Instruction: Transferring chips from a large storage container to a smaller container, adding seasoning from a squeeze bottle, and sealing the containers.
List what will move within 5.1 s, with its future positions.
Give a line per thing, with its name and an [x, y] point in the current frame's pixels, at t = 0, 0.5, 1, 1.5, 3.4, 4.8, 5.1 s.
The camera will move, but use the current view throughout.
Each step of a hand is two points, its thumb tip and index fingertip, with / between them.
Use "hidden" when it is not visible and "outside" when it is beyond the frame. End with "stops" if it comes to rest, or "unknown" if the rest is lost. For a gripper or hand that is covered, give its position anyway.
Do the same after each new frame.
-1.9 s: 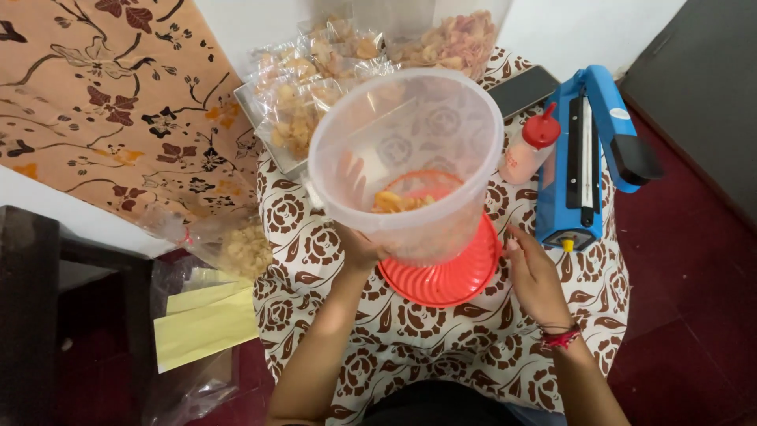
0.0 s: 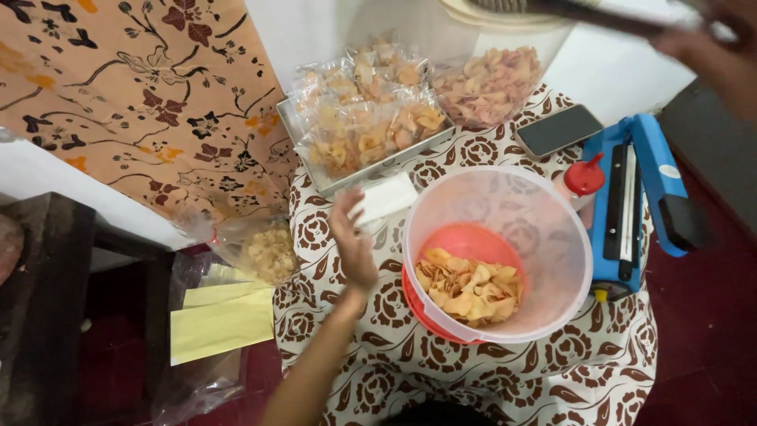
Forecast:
metal tongs: hidden [508, 258] [500, 261] [520, 248] stops
large clear storage container: [491, 69] [491, 69] [495, 56] [492, 60] outside [521, 17] [547, 42]
cream round lid: [503, 14] [503, 14] [503, 14] outside [756, 21] [531, 126] [531, 126]
left hand: [368, 223]/[354, 191] [431, 44]/[433, 60] [447, 40]/[454, 36] [444, 33]/[459, 30] [481, 1]/[485, 10] [416, 48]/outside [437, 75]/[431, 15]

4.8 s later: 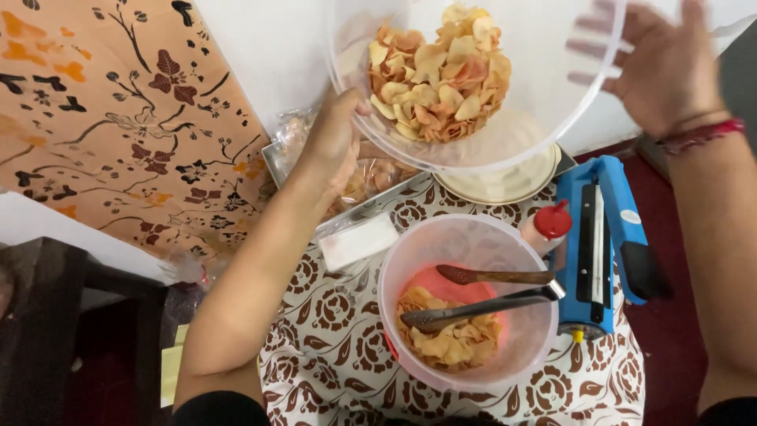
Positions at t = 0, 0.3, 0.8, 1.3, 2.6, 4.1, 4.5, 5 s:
metal tongs: [491, 295] [491, 295] [491, 295] [465, 304] [642, 228] [543, 267] [592, 173] [544, 206]
large clear storage container: [473, 73] [496, 101] [510, 148] [493, 159] [494, 167] [520, 169] stops
left hand: [373, 107]/[355, 58] [392, 134]/[386, 75] [354, 153]/[334, 108] [339, 186]/[307, 127] [349, 209]/[314, 152] [361, 227]/[328, 185] [362, 229]/[331, 194] [369, 227]/[338, 186]
right hand: outside/[597, 10] [701, 34]/outside [730, 138]/[725, 67] [494, 303]/[492, 307] [665, 291]/[658, 218] [601, 297]/[591, 253] [650, 199]/[629, 198] [648, 241]/[605, 237]

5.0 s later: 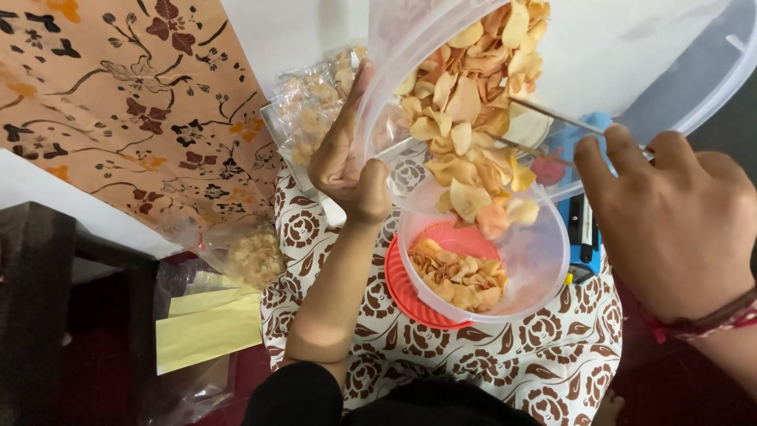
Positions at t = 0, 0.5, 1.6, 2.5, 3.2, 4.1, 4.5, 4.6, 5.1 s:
metal tongs: [550, 134] [560, 143] [539, 90] [560, 84] [569, 99] [561, 108] [565, 130] [571, 107] [556, 117]
large clear storage container: [538, 83] [544, 85] [545, 77] [550, 85] [553, 80] [543, 96] stops
left hand: [383, 155]/[361, 99] [386, 156]/[366, 100] [387, 159]/[368, 99] [388, 161]/[368, 106] [388, 164]/[370, 111] [384, 174]/[358, 141] [386, 172]/[360, 146] [387, 171]/[365, 140] [388, 172]/[369, 122]
right hand: [646, 158]/[607, 158] [631, 171]/[614, 152] [585, 90]/[581, 116] [642, 115]/[617, 134] [617, 110]/[611, 150] [625, 117]/[614, 156] [656, 168]/[626, 179] [640, 117]/[624, 147] [652, 156]/[614, 168]

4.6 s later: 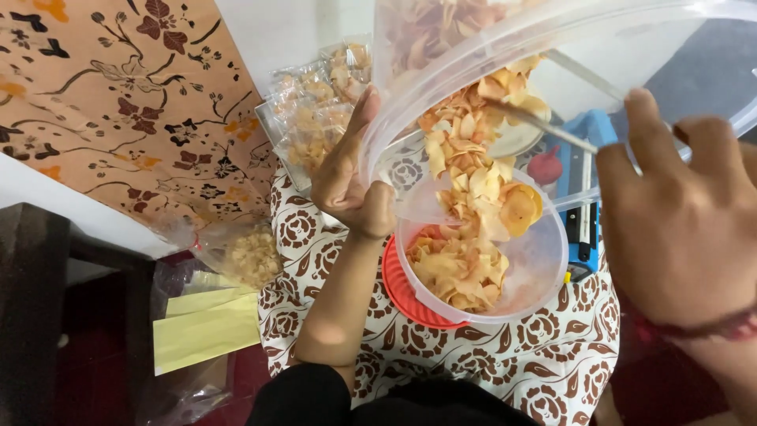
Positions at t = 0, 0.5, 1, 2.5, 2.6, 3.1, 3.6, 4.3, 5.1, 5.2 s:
metal tongs: [568, 106] [552, 116] [548, 120] [558, 173] [556, 175] [548, 162] [551, 164] [544, 121] [542, 157] [546, 160]
large clear storage container: [544, 95] [544, 95] [542, 94] [552, 86] [549, 85] [547, 78] stops
left hand: [382, 173]/[357, 142] [383, 173]/[362, 123] [381, 172]/[358, 126] [379, 162]/[356, 116] [379, 159]/[357, 114] [380, 154]/[361, 110] [379, 151]/[364, 100] stops
right hand: [637, 117]/[622, 147] [650, 156]/[611, 168] [622, 155]/[615, 167] [607, 195]/[615, 206] [605, 194]/[615, 204] [591, 183]/[598, 181] [595, 186]/[602, 176] [639, 127]/[610, 171] [613, 151]/[589, 164] [603, 168]/[595, 165]

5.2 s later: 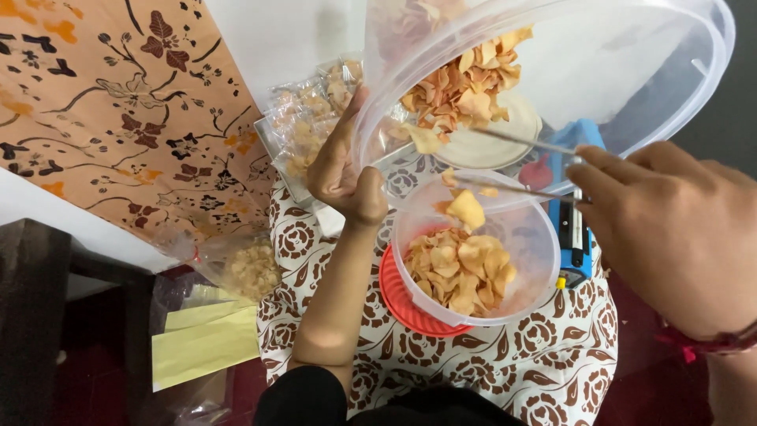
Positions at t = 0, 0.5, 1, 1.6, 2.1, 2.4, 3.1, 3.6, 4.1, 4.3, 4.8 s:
metal tongs: [532, 168] [508, 146] [538, 123] [534, 118] [528, 141] [530, 162] [516, 133] [537, 123] [526, 148] [537, 187] [534, 185]
right hand: [586, 175]/[578, 172] [553, 138]/[546, 161] [621, 143]/[590, 153] [637, 168]/[594, 177] [626, 152]/[582, 171] [615, 158]/[588, 186] [593, 145]/[566, 175] [619, 151]/[597, 167] [606, 144]/[575, 164] [625, 193]/[606, 234] [612, 185]/[597, 218]

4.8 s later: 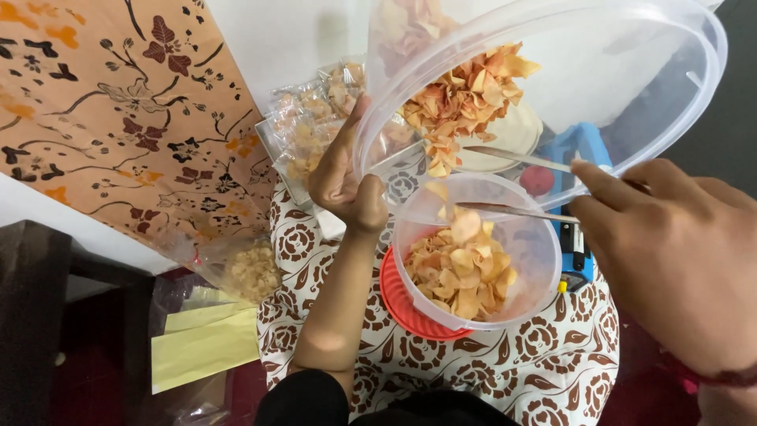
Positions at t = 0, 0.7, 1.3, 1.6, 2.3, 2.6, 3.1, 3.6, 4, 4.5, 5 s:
metal tongs: [535, 189] [530, 158] [522, 196] [529, 197] [532, 145] [521, 161] [532, 189] [527, 148] [530, 143] [556, 195] [543, 211]
right hand: [613, 189]/[599, 222] [615, 160]/[583, 187] [610, 196]/[596, 234] [607, 206]/[611, 241] [603, 147]/[584, 169] [593, 152]/[566, 169] [594, 190]/[579, 196] [601, 130]/[571, 159] [604, 145]/[582, 153] [603, 221]/[609, 222] [597, 231]/[595, 230]

